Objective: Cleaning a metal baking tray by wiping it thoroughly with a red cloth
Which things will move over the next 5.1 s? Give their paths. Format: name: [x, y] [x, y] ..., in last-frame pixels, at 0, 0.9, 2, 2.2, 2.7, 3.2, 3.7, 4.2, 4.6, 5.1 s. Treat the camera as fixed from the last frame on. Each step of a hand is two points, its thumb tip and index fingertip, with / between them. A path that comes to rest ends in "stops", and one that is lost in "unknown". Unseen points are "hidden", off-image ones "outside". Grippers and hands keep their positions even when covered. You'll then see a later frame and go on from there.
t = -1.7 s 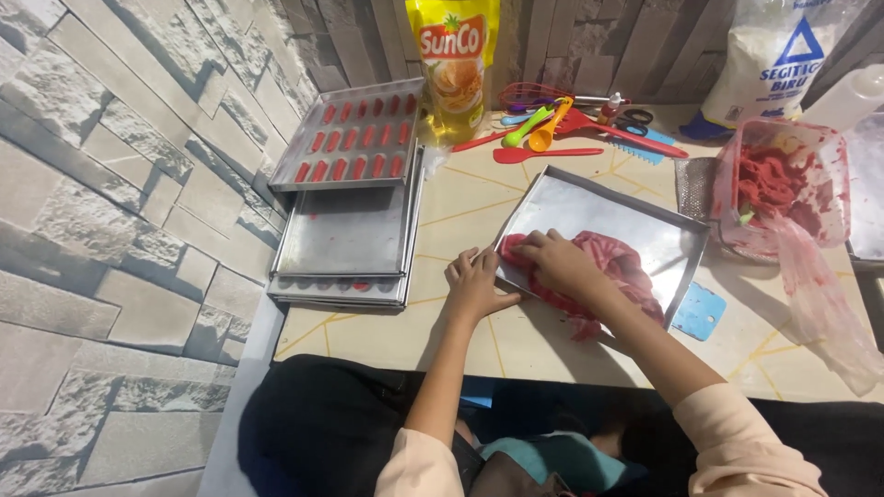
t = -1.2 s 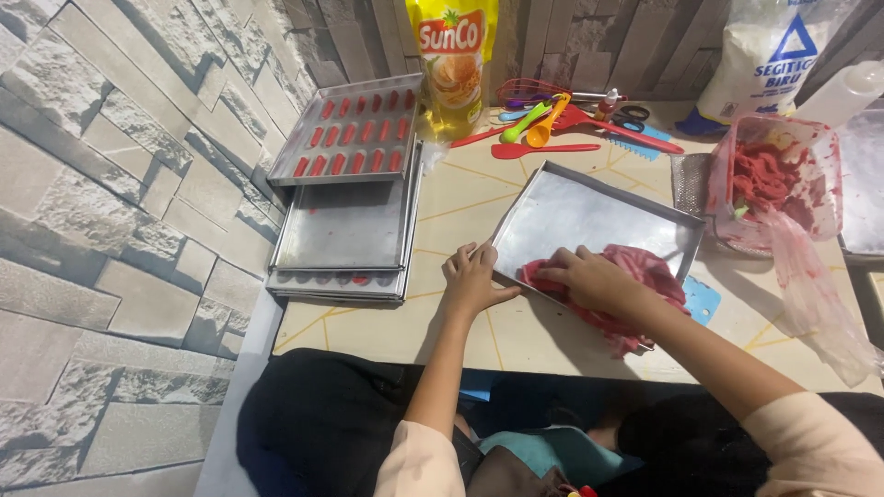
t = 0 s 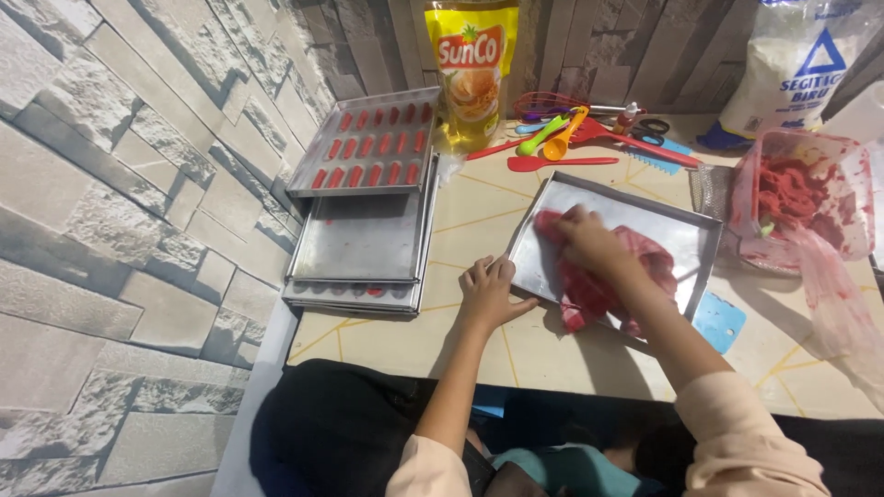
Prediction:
red striped cloth: [610, 273] [616, 289] [629, 265] [625, 258] [647, 307] [639, 274] [637, 297] [653, 305] [596, 272] [598, 253]
right hand: [566, 256]/[550, 229] [559, 284]/[529, 276] [603, 224]/[602, 197] [587, 223]/[586, 194] [600, 294]/[571, 273] [613, 230]/[617, 199] [573, 298]/[550, 281] [601, 311]/[567, 301] [554, 256]/[535, 229] [556, 237]/[542, 213]

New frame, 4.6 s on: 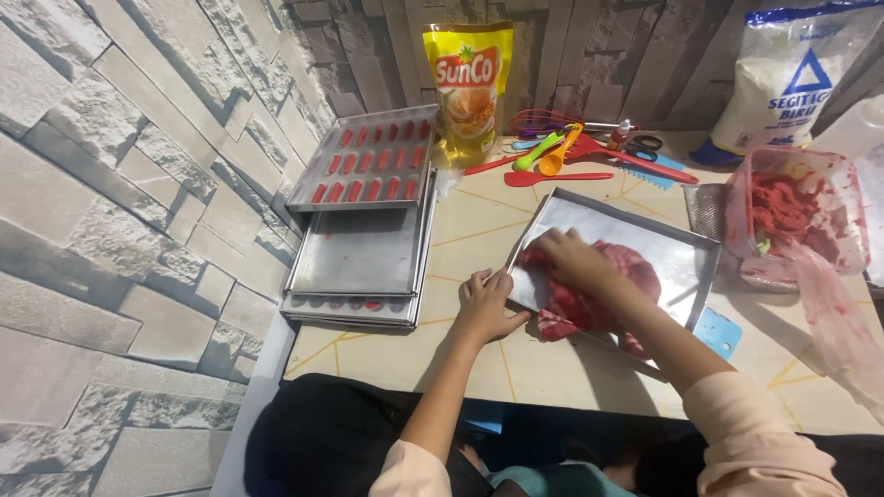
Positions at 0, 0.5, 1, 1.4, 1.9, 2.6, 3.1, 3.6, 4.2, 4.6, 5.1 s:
red striped cloth: [594, 290] [596, 271] [608, 297] [654, 311] [606, 290] [639, 314] [723, 334] [755, 358] [710, 327] [689, 326] [718, 339]
empty metal baking tray: [612, 277] [607, 270] [610, 276] [612, 271] [608, 269] [611, 275] [601, 262] [585, 263] [579, 266] stops
left hand: [532, 316]/[508, 298] [530, 313]/[510, 298] [531, 314]/[510, 300] [532, 313]/[512, 298] [531, 314]/[511, 296] [532, 315]/[512, 300] [531, 311]/[511, 293] [528, 326]/[505, 315] [510, 277]/[493, 249] [496, 280]/[488, 248] [496, 281]/[492, 257]
right hand: [552, 273]/[533, 247] [554, 254]/[539, 231] [568, 307]/[538, 298] [610, 331]/[573, 318] [559, 284]/[530, 269] [591, 315]/[556, 309] [733, 300]/[700, 279] [739, 304]/[711, 282] [648, 298]/[637, 275] [631, 323]/[600, 303] [665, 314]/[634, 303]

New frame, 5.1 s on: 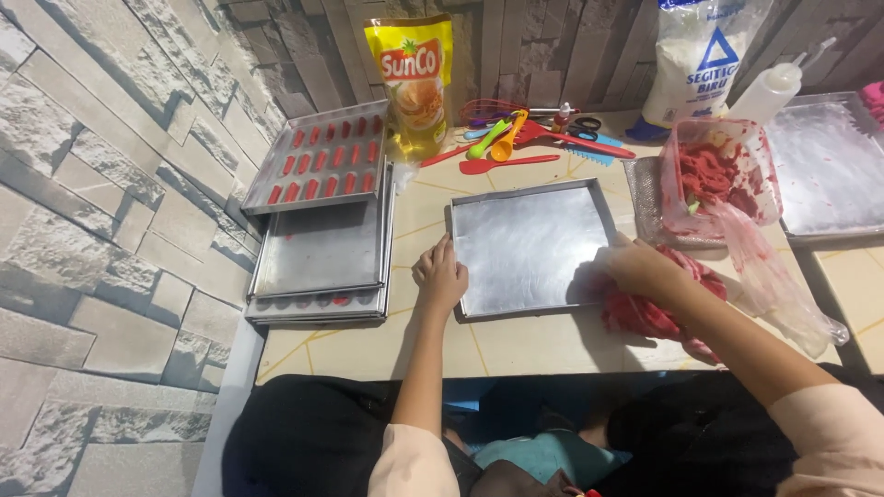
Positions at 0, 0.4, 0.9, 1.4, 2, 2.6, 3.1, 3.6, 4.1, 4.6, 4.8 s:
red striped cloth: [660, 298] [619, 265] [612, 262] [605, 277] stops
right hand: [613, 281]/[586, 274] [587, 223]/[582, 206] [568, 233]/[561, 220] [555, 295]/[521, 287] [554, 296]/[523, 285] [553, 298]/[523, 289] [553, 295]/[523, 286] [554, 296]/[523, 285] [553, 296]/[524, 284] [553, 296]/[523, 283] [547, 291]/[518, 280]

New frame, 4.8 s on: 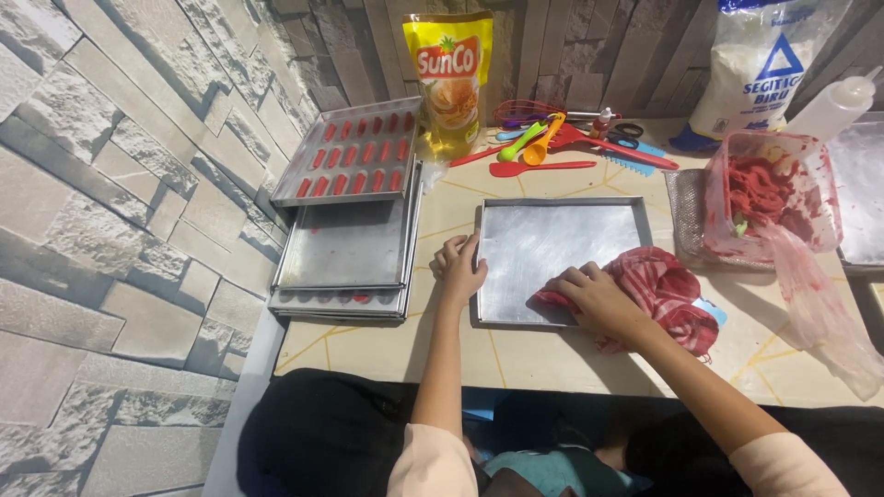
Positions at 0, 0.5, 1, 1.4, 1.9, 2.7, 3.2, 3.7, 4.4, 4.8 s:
red striped cloth: [639, 298] [598, 269] [574, 260] [592, 288] [580, 275] [574, 263] [590, 281] [576, 247] [615, 251] [596, 277]
right hand: [579, 305]/[547, 290] [536, 244]/[522, 227] [514, 232]/[508, 217] [535, 300]/[511, 288] [516, 256]/[505, 240] [509, 260]/[492, 252] [529, 289]/[504, 279] [507, 219]/[501, 211] [558, 219]/[556, 209] [531, 276]/[518, 259]

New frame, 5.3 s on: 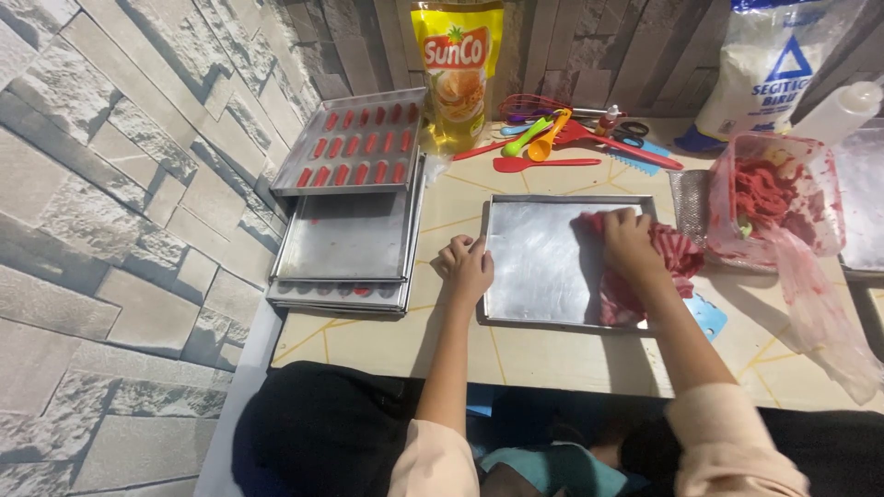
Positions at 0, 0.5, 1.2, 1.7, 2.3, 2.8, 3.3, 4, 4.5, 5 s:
red striped cloth: [644, 266] [609, 257] [601, 276] [626, 254] [570, 263] [580, 283] [630, 281] [578, 282] [595, 288] [583, 285]
right hand: [612, 243]/[609, 223] [566, 220]/[567, 213] [559, 290]/[535, 274] [580, 217]/[583, 211] [509, 252]/[501, 241] [526, 300]/[501, 288] [599, 293]/[565, 272] [524, 295]/[501, 282] [565, 321]/[526, 315] [545, 316]/[511, 310]

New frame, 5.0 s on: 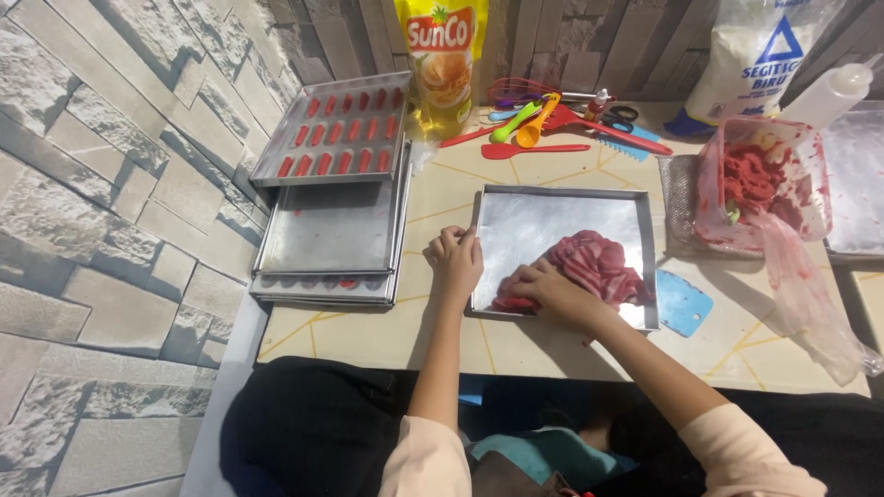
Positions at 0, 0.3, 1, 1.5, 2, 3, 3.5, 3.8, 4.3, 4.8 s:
red striped cloth: [577, 275] [572, 263] [562, 242] [571, 270] [565, 275] [585, 269] [565, 241] [563, 234] [564, 253] [575, 282]
right hand: [540, 307]/[505, 301] [523, 264]/[491, 247] [508, 226]/[493, 207] [519, 289]/[494, 277] [514, 307]/[485, 305] [534, 285]/[506, 280] [512, 229]/[488, 219] [508, 207]/[489, 195] [512, 247]/[493, 230] [499, 307]/[490, 276]

